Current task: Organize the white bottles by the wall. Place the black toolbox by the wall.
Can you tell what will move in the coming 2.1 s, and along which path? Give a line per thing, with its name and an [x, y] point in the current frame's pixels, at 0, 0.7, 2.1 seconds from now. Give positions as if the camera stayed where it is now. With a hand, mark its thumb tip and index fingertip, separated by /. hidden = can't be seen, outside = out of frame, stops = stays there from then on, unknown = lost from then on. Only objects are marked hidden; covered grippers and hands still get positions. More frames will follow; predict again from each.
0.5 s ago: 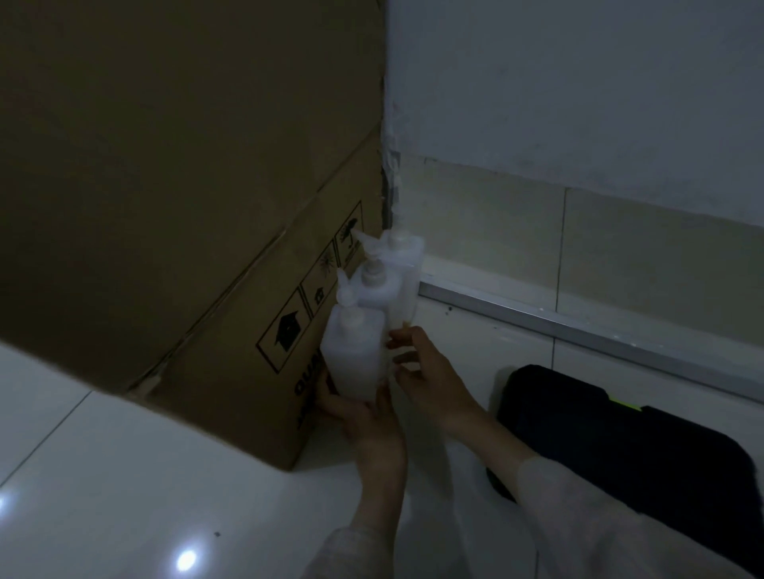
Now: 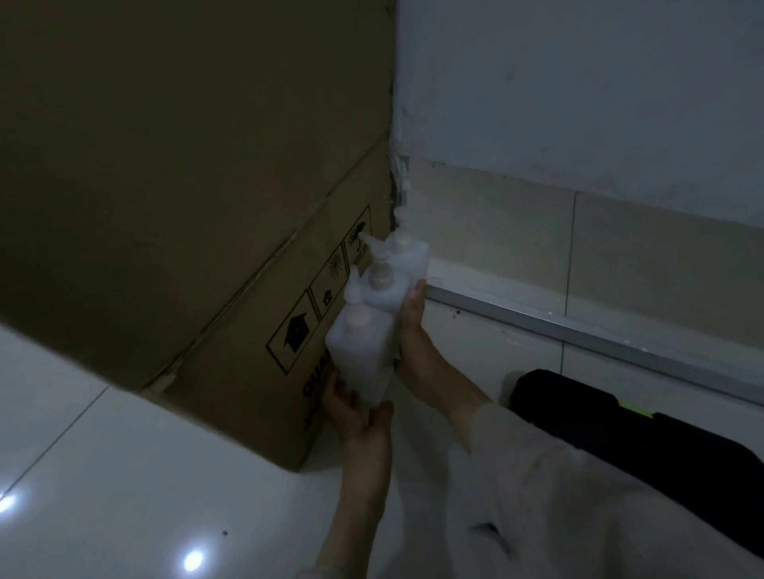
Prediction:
black toolbox with green latch: [645, 454] [666, 507] [508, 433]
left hand: [382, 391]/[336, 361] [527, 424]/[516, 405] [479, 473]/[463, 414]
right hand: [407, 306]/[406, 293] [563, 379]/[555, 342] [538, 364]/[568, 334]

